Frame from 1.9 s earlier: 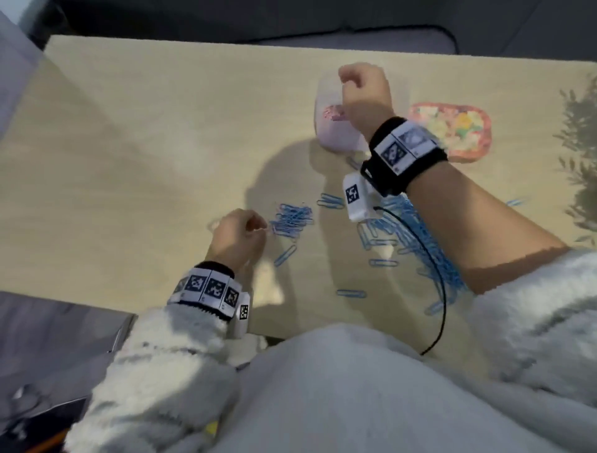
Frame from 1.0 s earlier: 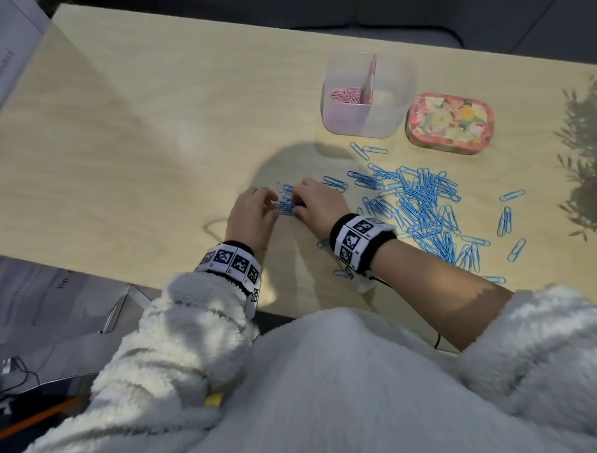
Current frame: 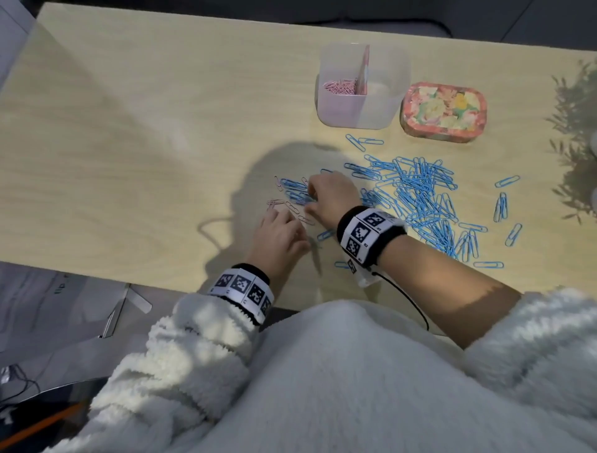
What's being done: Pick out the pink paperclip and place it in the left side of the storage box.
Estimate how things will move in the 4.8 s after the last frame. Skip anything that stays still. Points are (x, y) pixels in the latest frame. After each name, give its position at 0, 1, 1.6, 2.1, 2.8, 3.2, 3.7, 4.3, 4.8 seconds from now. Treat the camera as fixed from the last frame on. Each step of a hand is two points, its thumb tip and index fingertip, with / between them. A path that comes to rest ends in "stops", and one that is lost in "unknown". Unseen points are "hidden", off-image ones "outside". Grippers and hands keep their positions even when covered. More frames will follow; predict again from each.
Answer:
bunch of pink paperclips: (278, 205) (275, 203) (275, 203) (273, 202) (276, 192) (260, 185) (282, 187) (272, 176) hidden
small bunch of pink paperclips: (304, 219) (304, 219) (304, 219) (290, 206) (304, 193) (313, 186) (300, 159) (306, 189) hidden
left hand: (311, 241)/(302, 239) (339, 194)/(335, 193) (270, 183)/(281, 182) (272, 192)/(264, 199) (274, 190)/(279, 190) (263, 160)/(261, 176) (277, 183)/(274, 183) (285, 179)/(278, 177) (287, 142)/(282, 153)
right hand: (308, 200)/(312, 192) (355, 204)/(357, 201) (345, 190)/(344, 181) (294, 203)/(295, 203) (307, 217)/(305, 219) (310, 174)/(309, 179) (297, 158)/(302, 167) (313, 180)/(312, 180) (301, 192)/(306, 195)

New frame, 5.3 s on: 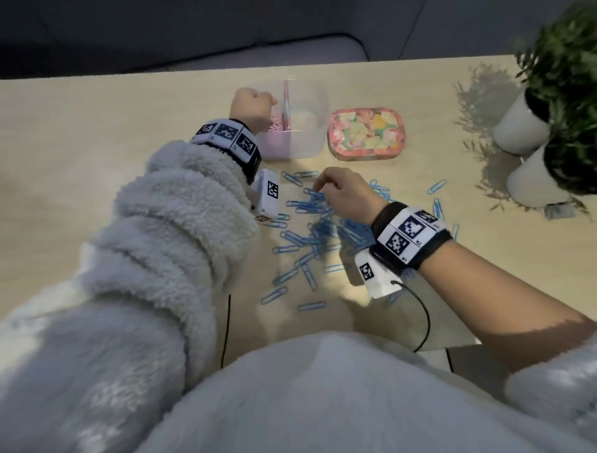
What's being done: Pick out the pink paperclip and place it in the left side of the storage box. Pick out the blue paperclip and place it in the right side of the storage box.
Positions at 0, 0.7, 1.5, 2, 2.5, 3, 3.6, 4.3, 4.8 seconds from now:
bunch of blue paperclips: hidden hidden (312, 218) (295, 221) (324, 143) (302, 130) stops
bunch of blue paperclips: hidden hidden (285, 219) (283, 219) (280, 219) (288, 158) hidden hidden hidden
bunch of blue paperclips: hidden hidden hidden hidden hidden (315, 224) (315, 224) (302, 249) (317, 166)
bunch of blue paperclips: hidden hidden hidden hidden hidden (273, 227) (273, 227) (291, 249) (289, 247)
left hand: (270, 101)/(281, 112) (243, 133)/(254, 125) (285, 233)/(281, 205) (273, 221)/(284, 208) (266, 224)/(272, 222) (280, 165)/(285, 163) (293, 165)/(289, 164) (285, 249)/(288, 241) (276, 245)/(280, 241)
right hand: (328, 185)/(315, 190) (279, 88)/(273, 88) (326, 205)/(315, 194) (306, 221)/(301, 216) (318, 138)/(318, 132) (298, 105)/(302, 107) (336, 192)/(327, 188) (314, 244)/(308, 241) (321, 175)/(327, 180)

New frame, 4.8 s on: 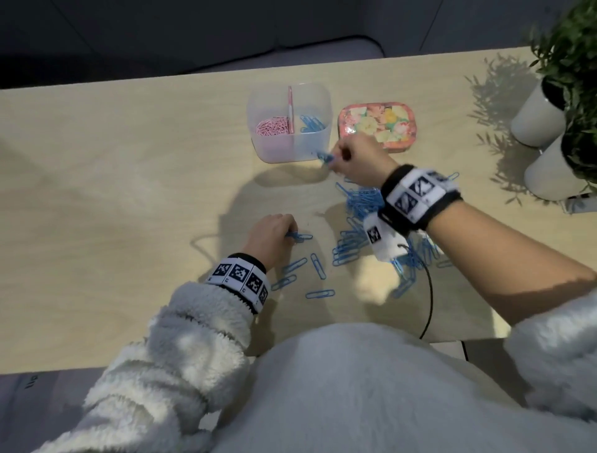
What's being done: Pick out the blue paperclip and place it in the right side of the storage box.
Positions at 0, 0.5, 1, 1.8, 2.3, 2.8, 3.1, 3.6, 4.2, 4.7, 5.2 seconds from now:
bunch of blue paperclips: (326, 158) (308, 122) hidden hidden hidden hidden hidden hidden hidden hidden hidden
bunch of blue paperclips: (298, 236) (302, 238) (324, 110) hidden hidden hidden hidden hidden hidden hidden hidden
bunch of blue paperclips: (348, 249) (348, 249) (344, 252) (334, 253) (325, 245) (331, 119) (309, 124) hidden hidden hidden hidden
bunch of blue paperclips: hidden hidden (292, 265) (292, 250) (303, 250) (303, 246) (302, 213) hidden hidden hidden hidden
bunch of blue paperclips: hidden hidden hidden hidden hidden hidden hidden hidden (402, 257) (370, 249) (377, 241)
bunch of blue paperclips: hidden hidden hidden hidden hidden (311, 266) (311, 266) (311, 266) (318, 272) (344, 252) (330, 243)
left hand: (286, 235)/(290, 232) (287, 235)/(292, 231) (314, 114)/(317, 104) (298, 275)/(289, 236) (298, 246)/(298, 243) (298, 247)/(300, 243) (301, 218)/(302, 211) (317, 109)/(311, 123) (323, 288)/(312, 261) (337, 263)/(341, 255) (322, 245)/(320, 240)
right hand: (330, 167)/(335, 172) (315, 89)/(313, 90) (348, 272)/(344, 247) (349, 274)/(343, 259) (346, 248)/(346, 256) (336, 124)/(337, 127) (314, 99)/(313, 96) (388, 187)/(377, 190) (388, 279)/(390, 245) (377, 257)/(377, 241) (378, 245)/(381, 242)

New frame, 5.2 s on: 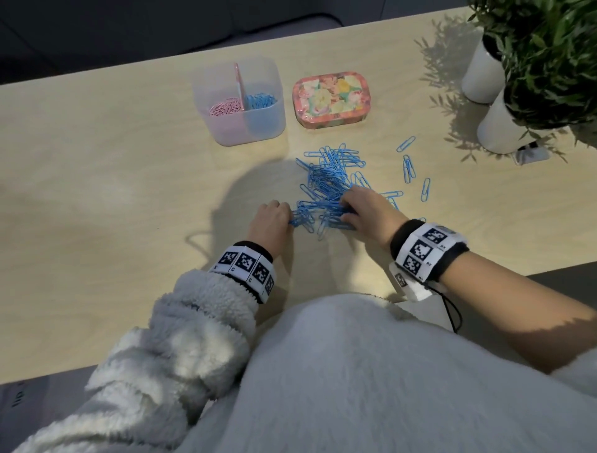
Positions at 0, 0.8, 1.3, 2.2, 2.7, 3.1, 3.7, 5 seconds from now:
bunch of blue paperclips: (341, 211) (263, 97) hidden hidden hidden hidden hidden hidden
bunch of blue paperclips: (297, 219) (260, 195) (272, 95) hidden hidden hidden hidden hidden
bunch of blue paperclips: hidden hidden hidden (402, 171) (339, 211) (348, 203) (267, 77) hidden
left hand: (288, 221)/(287, 217) (254, 199)/(253, 195) (268, 96)/(264, 88) (308, 237)/(311, 206) (320, 212)/(322, 206) (310, 209)/(311, 207) (287, 206)/(287, 205) (319, 180)/(318, 155)
right hand: (342, 215)/(346, 212) (258, 88)/(273, 79) (378, 145)/(370, 142) (395, 180)/(407, 176) (344, 217)/(341, 206) (353, 210)/(347, 206) (278, 86)/(281, 78) (334, 164)/(347, 157)

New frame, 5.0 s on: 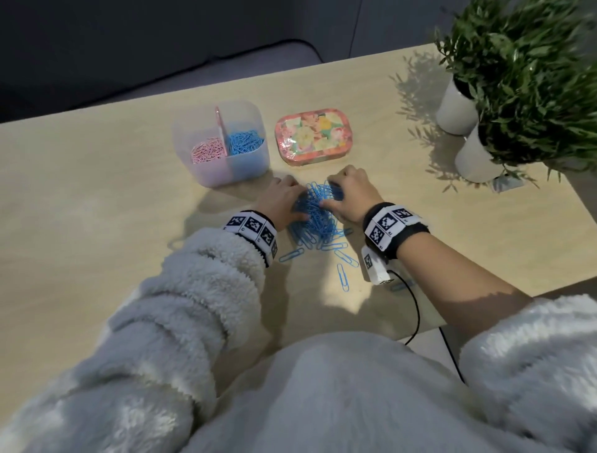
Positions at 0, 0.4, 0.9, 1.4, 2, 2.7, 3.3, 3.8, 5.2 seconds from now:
bunch of blue paperclips: (328, 194) (319, 205) (323, 170) (242, 139) hidden hidden hidden hidden hidden
bunch of blue paperclips: (303, 204) (304, 206) (289, 215) (273, 201) (258, 137) hidden hidden hidden hidden
bunch of blue paperclips: hidden hidden hidden hidden (330, 233) (334, 238) (323, 227) (290, 156) hidden
bunch of blue paperclips: hidden hidden hidden hidden (295, 233) (300, 241) (302, 235) (286, 243) hidden
left hand: (308, 218)/(305, 191) (298, 210)/(303, 201) (283, 222)/(285, 214) (266, 204)/(264, 199) (255, 136)/(252, 133) (301, 259)/(299, 226) (299, 244)/(304, 238) (273, 242)/(277, 236) (290, 252)/(285, 206)
right hand: (321, 201)/(333, 192) (325, 210)/(322, 200) (320, 166)/(320, 159) (248, 113)/(250, 110) (408, 252)/(402, 250) (344, 273)/(345, 224) (327, 239)/(326, 234) (291, 164)/(300, 168) (293, 238)/(292, 212)

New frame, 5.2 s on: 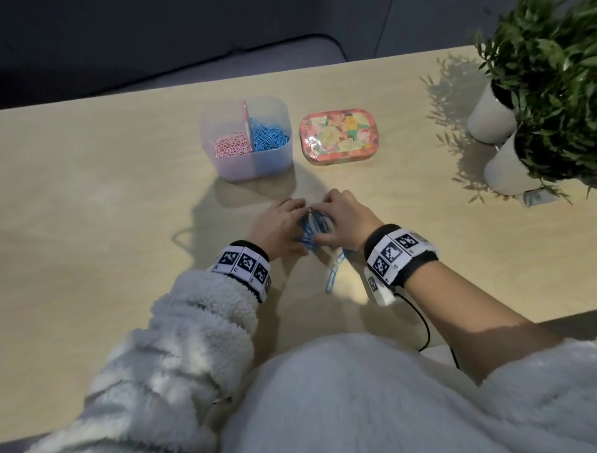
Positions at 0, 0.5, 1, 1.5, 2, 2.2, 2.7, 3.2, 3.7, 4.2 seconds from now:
bunch of blue paperclips: (320, 227) (312, 234) (328, 212) (271, 115) hidden hidden hidden hidden hidden hidden
bunch of blue paperclips: (308, 234) (303, 233) (304, 233) (287, 236) (275, 119) hidden hidden hidden hidden hidden
bunch of blue paperclips: hidden hidden (346, 247) (346, 247) (346, 247) (346, 247) (344, 245) (338, 244) (333, 246) (307, 241)
left hand: (307, 252)/(305, 206) (296, 231)/(297, 228) (294, 235)/(294, 233) (282, 244)/(283, 241) (273, 131)/(264, 121) (277, 135)/(268, 116) (337, 277)/(320, 239) (327, 259)/(335, 223) (325, 240)/(322, 234) (299, 238)/(296, 230)
right hand: (312, 239)/(312, 212) (323, 229)/(318, 231) (332, 215)/(332, 214) (268, 120)/(273, 108) (337, 160)/(336, 168) (378, 215)/(376, 219) (360, 239)/(367, 235) (340, 254)/(342, 235) (341, 250)/(338, 244) (336, 226)/(335, 228)

